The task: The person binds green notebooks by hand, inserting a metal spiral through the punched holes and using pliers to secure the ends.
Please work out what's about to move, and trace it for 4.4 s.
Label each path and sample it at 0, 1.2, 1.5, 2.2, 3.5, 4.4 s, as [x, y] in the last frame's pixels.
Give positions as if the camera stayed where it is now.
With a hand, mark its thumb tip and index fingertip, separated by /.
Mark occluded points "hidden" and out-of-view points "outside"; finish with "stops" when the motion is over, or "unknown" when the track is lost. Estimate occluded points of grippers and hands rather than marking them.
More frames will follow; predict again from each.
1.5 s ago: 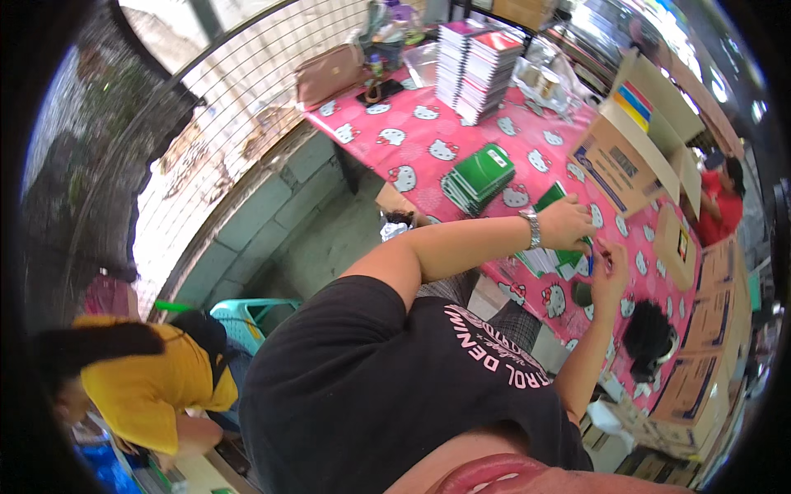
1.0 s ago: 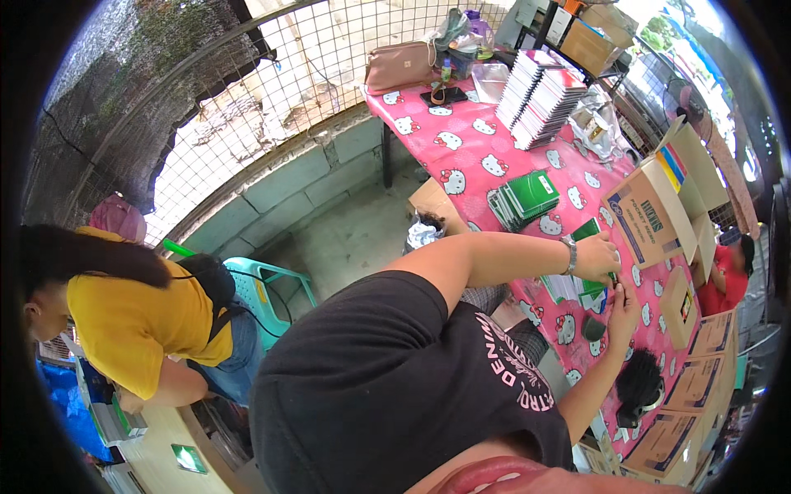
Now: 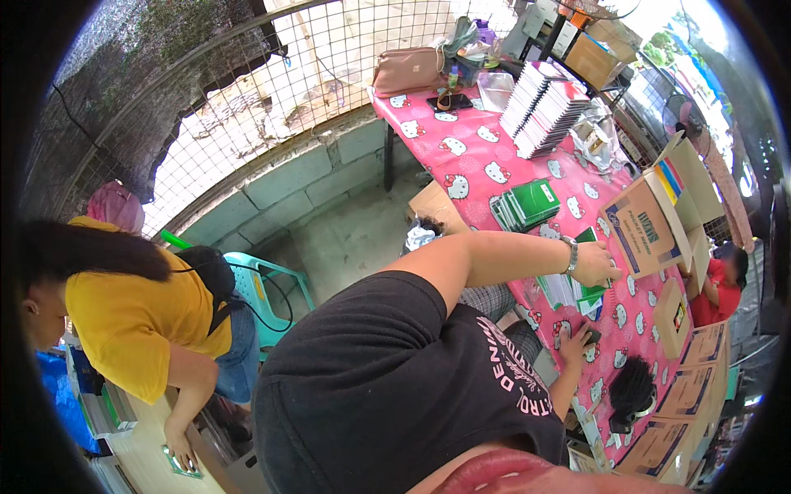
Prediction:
dark green rubber pad: [591, 335] [621, 284] [634, 289] [626, 273] [602, 318] [602, 318]
green notebook: [588, 262] [596, 276] [593, 273] [592, 268] [619, 251] [616, 253]
left hand: [606, 289]/[606, 279] [600, 290]/[610, 268] [598, 287]/[605, 266] [599, 266]/[605, 252] [593, 254]/[590, 248] [585, 251]/[587, 246]
right hand: [564, 329]/[583, 325] [625, 290]/[618, 274] [634, 292]/[624, 269] [638, 280]/[628, 255] [601, 261]/[615, 247] [596, 251]/[601, 249]

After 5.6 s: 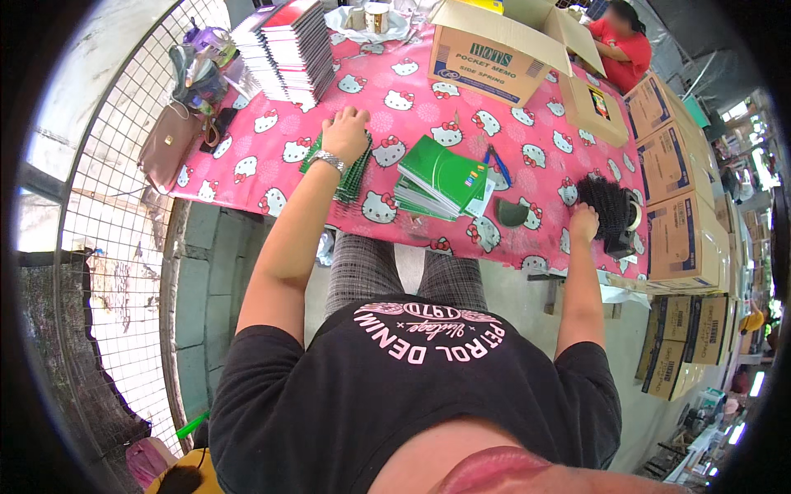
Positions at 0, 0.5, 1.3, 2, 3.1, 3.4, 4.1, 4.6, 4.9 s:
dark green rubber pad: [510, 211] [510, 211] [510, 211] [510, 211] [510, 211] [522, 218] [504, 173] [495, 157] [486, 144]
green notebook: [442, 170] [455, 169] [455, 167] [457, 169] [453, 170] [454, 172] [461, 173] stops
black spiral coil: hidden hidden [502, 168] [510, 169] [496, 181] [469, 163] [473, 165] [475, 162] [477, 158]
left hand: [362, 131]/[367, 123] [448, 202]/[465, 193] [479, 163]/[479, 155] [482, 170]/[480, 160] [482, 180]/[486, 169] [470, 176]/[466, 151] [481, 192]/[476, 153] [464, 168]/[464, 141] [463, 162]/[462, 141]
right hand: [577, 209]/[580, 209] [572, 182]/[576, 175] [505, 179]/[505, 162] [512, 176]/[512, 160] [516, 178]/[520, 174] [505, 183]/[511, 177] [520, 174]/[498, 153] [514, 158]/[488, 138] [506, 142]/[482, 129]

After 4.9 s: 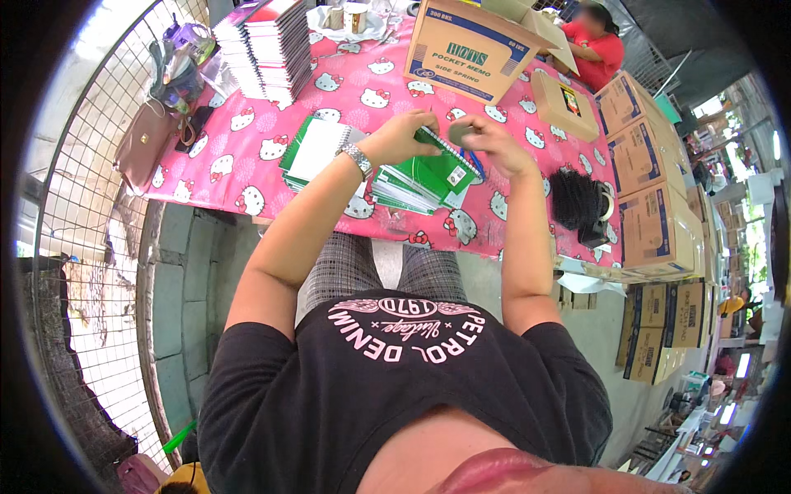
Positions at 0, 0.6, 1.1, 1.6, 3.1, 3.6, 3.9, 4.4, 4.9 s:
dark green rubber pad: [462, 133] [484, 193] [489, 195] [489, 195] [489, 195] [489, 195] [489, 195] hidden hidden
green notebook: [439, 167] [440, 163] [435, 158] [438, 150] [314, 144] stops
black spiral coil: [450, 149] [448, 139] [441, 136] [443, 133] hidden [299, 139] stops
black spiral coil: hidden hidden hidden hidden hidden hidden [498, 169] [470, 167] [475, 170]
left hand: [436, 154]/[435, 134] [422, 138]/[420, 131] [422, 141]/[421, 138] [420, 154]/[419, 147] [363, 162]/[359, 147] [419, 177]/[433, 168] [444, 157]/[450, 149] [448, 164]/[449, 154] [452, 166]/[452, 157]
right hand: [480, 132]/[455, 121] [476, 189]/[495, 185] [426, 150]/[434, 142] [424, 157]/[429, 155] [550, 196]/[559, 196] [551, 192]/[554, 185] [502, 173]/[498, 153] [475, 176]/[474, 162] [473, 180]/[475, 163]

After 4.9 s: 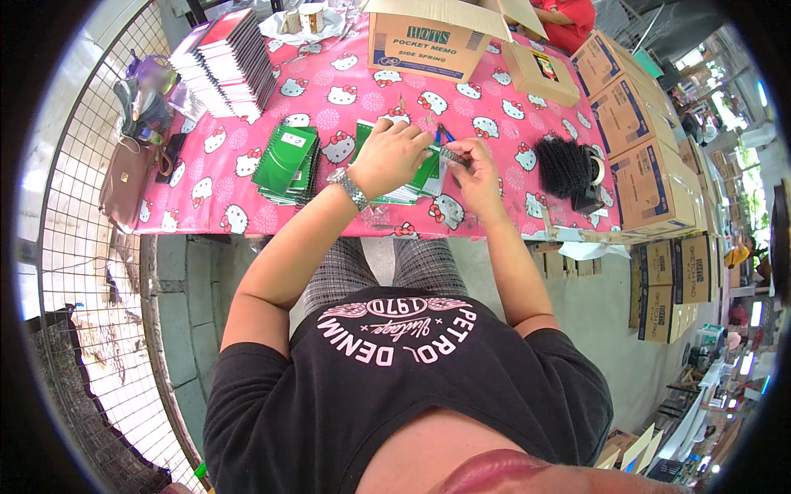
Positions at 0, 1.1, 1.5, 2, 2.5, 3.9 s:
dark green rubber pad: hidden [466, 172] [443, 153] [469, 150] [433, 130] [479, 147]
black spiral coil: [450, 154] [447, 161] [430, 154] [428, 153] [418, 139] [404, 122]
left hand: [425, 154]/[424, 145] [427, 167]/[430, 150] [423, 170]/[417, 145] [425, 171]/[419, 141] [406, 151]/[402, 126] [383, 135]/[377, 123]
right hand: [450, 165]/[449, 147] [466, 167]/[482, 160] [471, 163]/[444, 135] [471, 164]/[444, 135] [456, 142]/[425, 121] [432, 145]/[450, 136]

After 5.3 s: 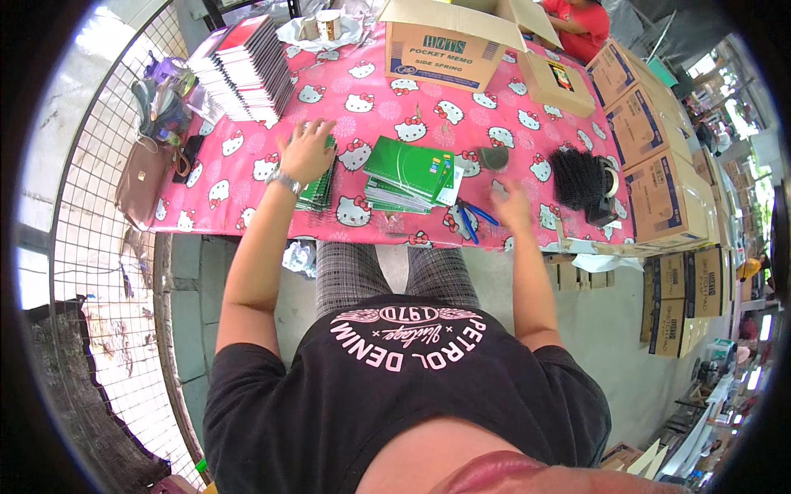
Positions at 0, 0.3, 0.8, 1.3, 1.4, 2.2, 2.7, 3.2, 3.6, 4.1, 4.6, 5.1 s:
dark green rubber pad: [493, 157] [493, 157] [493, 157] [493, 157] [493, 157] [493, 157] [493, 157] [493, 157] [493, 157] [479, 162] [489, 150] [464, 158]
green notebook: [408, 165] [408, 165] [413, 167] [417, 164] [416, 166] [422, 169] [420, 171] [420, 172] [424, 168] [419, 168] [421, 169] [428, 168]
black spiral coil: hidden hidden hidden hidden hidden [508, 152] [468, 159] [462, 163] [459, 164] [451, 170] [429, 159] [443, 161]
left hand: [332, 145]/[329, 124] [336, 145]/[327, 124] [407, 190]/[417, 182] [416, 167]/[429, 159] [415, 162]/[428, 156] [428, 168]/[435, 158] [431, 163]/[436, 152] [434, 166]/[436, 155] [440, 169]/[443, 157] [439, 177]/[446, 164] [438, 179]/[431, 158] [442, 181]/[439, 154]
right hand: [495, 195]/[504, 182] [547, 183]/[554, 182] [561, 184]/[572, 173] [557, 174]/[588, 154] [554, 182]/[584, 160] [512, 156]/[510, 148] [475, 169]/[468, 155] [468, 177]/[461, 160] [464, 183]/[461, 164] [474, 152]/[475, 146] [495, 156]/[474, 137] [496, 172]/[463, 151]

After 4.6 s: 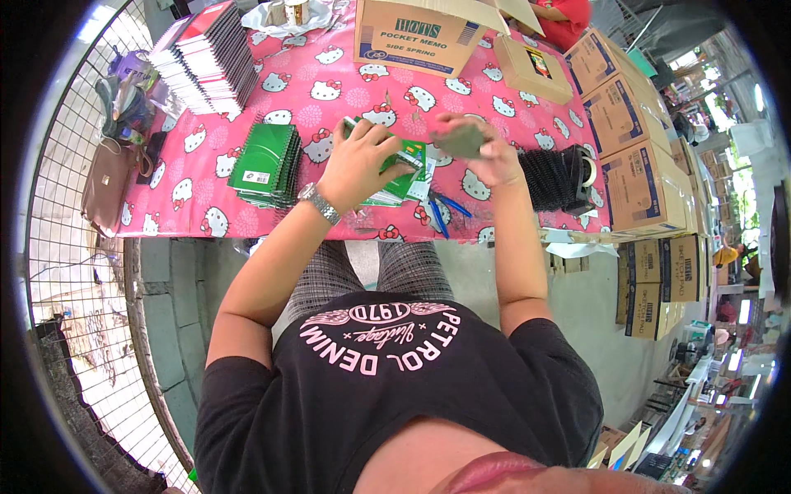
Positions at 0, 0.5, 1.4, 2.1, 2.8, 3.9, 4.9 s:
blue-handled pliers: [442, 210] [442, 210] [442, 210] [442, 210] [442, 210] [365, 151] [450, 210]
dark green rubber pad: [460, 140] [434, 150] [408, 125] [424, 115] [453, 121] [454, 163] [454, 163]
green notebook: [387, 161] [394, 160] [387, 159] [390, 154] [392, 148] [393, 132] [262, 151]
black spiral coil: [395, 151] [410, 152] [395, 139] [403, 134] [393, 119] [390, 111] [282, 153]
left hand: [405, 172]/[397, 150] [409, 173]/[406, 145] [381, 147]/[382, 125] [383, 137]/[378, 116] [372, 126]/[365, 119] [357, 127]/[355, 120] [236, 168]/[228, 158]
right hand: [467, 146]/[443, 126] [469, 165]/[432, 142] [427, 136]/[396, 116] [446, 114]/[411, 97] [446, 129]/[453, 115] [364, 168]/[380, 132] [486, 174]/[494, 169]

